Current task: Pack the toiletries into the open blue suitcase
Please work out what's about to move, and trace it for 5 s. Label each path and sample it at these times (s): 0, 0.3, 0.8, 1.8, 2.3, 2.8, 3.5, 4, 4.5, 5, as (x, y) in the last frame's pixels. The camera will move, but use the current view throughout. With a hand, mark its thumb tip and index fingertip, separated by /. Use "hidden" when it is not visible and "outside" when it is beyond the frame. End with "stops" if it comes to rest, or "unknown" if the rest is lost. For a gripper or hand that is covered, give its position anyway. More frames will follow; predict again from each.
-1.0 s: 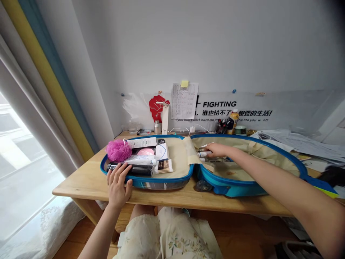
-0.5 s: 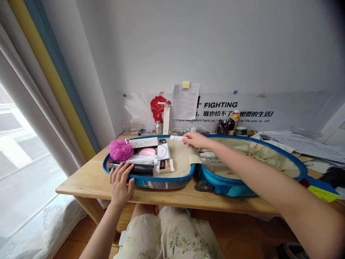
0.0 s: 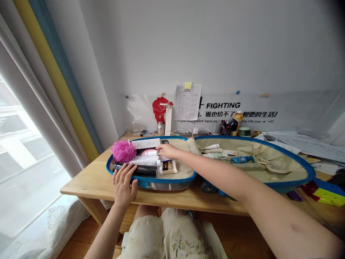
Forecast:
white tube with dark cap: (212, 147) (211, 147) (211, 147) (169, 141) (147, 150) (148, 150) (148, 150) (148, 150) (148, 150) hidden
beige tube: (213, 151) (213, 151) (213, 151) (213, 151) (213, 151) (213, 151) (211, 151) (213, 147) (171, 141) (147, 152)
right hand: (157, 153)/(154, 151) (182, 131)/(178, 133) (215, 151)/(211, 146) (175, 143)/(174, 141) (150, 152)/(149, 149) (184, 132)/(187, 136) (210, 153)/(210, 150) (214, 150)/(215, 148) (175, 142)/(172, 141) (147, 152)/(150, 152)

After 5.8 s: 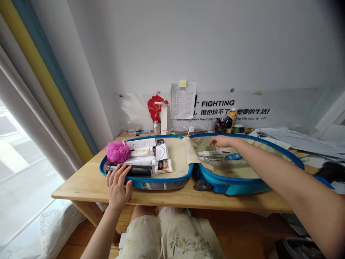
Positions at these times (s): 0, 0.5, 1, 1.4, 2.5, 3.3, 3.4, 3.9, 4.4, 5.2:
small flat packet: (224, 150) (221, 149) (206, 133) (173, 149) (170, 153) (170, 153) (170, 153) (170, 153) hidden hidden
small blue bottle: (233, 157) (233, 157) (233, 157) (233, 157) (232, 157) (191, 140) (180, 157) (174, 161) stops
right hand: (210, 146)/(208, 145) (218, 150)/(219, 148) (207, 139)/(205, 134) (174, 150)/(175, 152) (223, 153)/(224, 150) (199, 141)/(190, 137) (182, 150)/(177, 152) (184, 146)/(172, 145) (209, 154)/(209, 152) (212, 155)/(208, 149)

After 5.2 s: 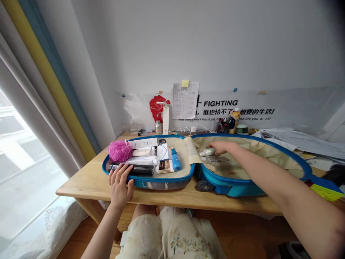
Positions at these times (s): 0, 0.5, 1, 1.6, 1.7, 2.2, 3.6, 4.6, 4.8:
white patterned bottle: (208, 152) (182, 134) (140, 160) stops
clear bottle: (215, 159) (215, 159) (215, 159) (215, 159) (213, 158) (209, 153) (144, 147) stops
right hand: (215, 156)/(210, 150) (189, 139)/(186, 133) (150, 159)/(143, 156) (207, 153)/(206, 151) (208, 158)/(209, 156) (213, 158)/(212, 153) (154, 136)/(149, 134) (217, 155)/(218, 154) (220, 162)/(221, 161)

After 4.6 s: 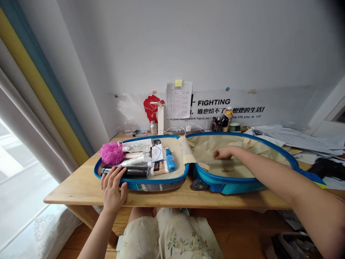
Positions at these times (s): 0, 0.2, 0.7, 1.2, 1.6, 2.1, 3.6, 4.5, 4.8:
blue suitcase: (190, 164) (190, 164) (190, 164) (190, 164) (190, 164) (190, 164) (187, 163) (161, 163) (159, 164)
small hair clip: (216, 153) (216, 154) (216, 143) (222, 165) (207, 143) (156, 158) hidden hidden hidden
small brown clip: (227, 170) (227, 170) (227, 170) (225, 168) (209, 145) (158, 162) (156, 166) hidden hidden
left hand: (124, 181)/(125, 167) (124, 181)/(125, 167) (125, 181)/(125, 167) (125, 181)/(125, 167) (125, 181)/(125, 168) (125, 181)/(125, 167) (152, 181)/(151, 181) (105, 185)/(106, 184) (98, 185)/(101, 182)
right hand: (212, 153)/(213, 152) (214, 160)/(215, 159) (212, 152)/(214, 150) (230, 171)/(229, 169) (206, 146)/(208, 149) (163, 160)/(159, 162) (245, 183)/(249, 181) (199, 180)/(204, 181) (202, 182)/(199, 176)

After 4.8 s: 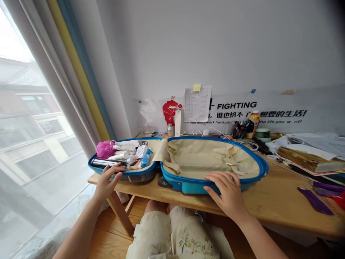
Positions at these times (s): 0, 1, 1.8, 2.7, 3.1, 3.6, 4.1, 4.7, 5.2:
clear bottle: (125, 147) (125, 147) (125, 147) (125, 147) (125, 147) (128, 148) (130, 148) (192, 150) (191, 158)
black cylindrical bottle: (108, 163) (116, 162) (147, 144) (205, 178) (202, 177) stops
left hand: (121, 172)/(124, 171) (121, 158)/(118, 156) (163, 149)/(161, 134) (207, 187)/(213, 176) (210, 179)/(207, 171) (137, 146)/(137, 138) (134, 149)/(134, 144) (192, 156)/(193, 146) (192, 164)/(196, 154)
right hand: (208, 184)/(206, 178) (243, 184)/(238, 171) (243, 186)/(244, 172) stops

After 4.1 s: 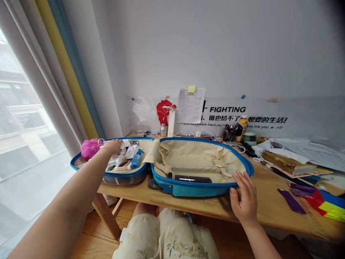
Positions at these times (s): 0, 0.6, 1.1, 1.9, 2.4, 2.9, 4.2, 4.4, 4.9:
clear bottle: (120, 147) (184, 151) (183, 159) (182, 161) (177, 161) stops
long white box: (116, 144) (116, 144) (116, 144) (116, 144) (116, 144) (112, 144) (184, 168) (187, 169) (189, 174)
left hand: (125, 149)/(125, 143) (184, 157)/(185, 147) (183, 165)/(188, 155) (184, 165)/(184, 162) (141, 138)/(143, 131) (128, 145)/(130, 139) (201, 168)/(206, 160) (201, 172)/(205, 160) (201, 174)/(203, 173)

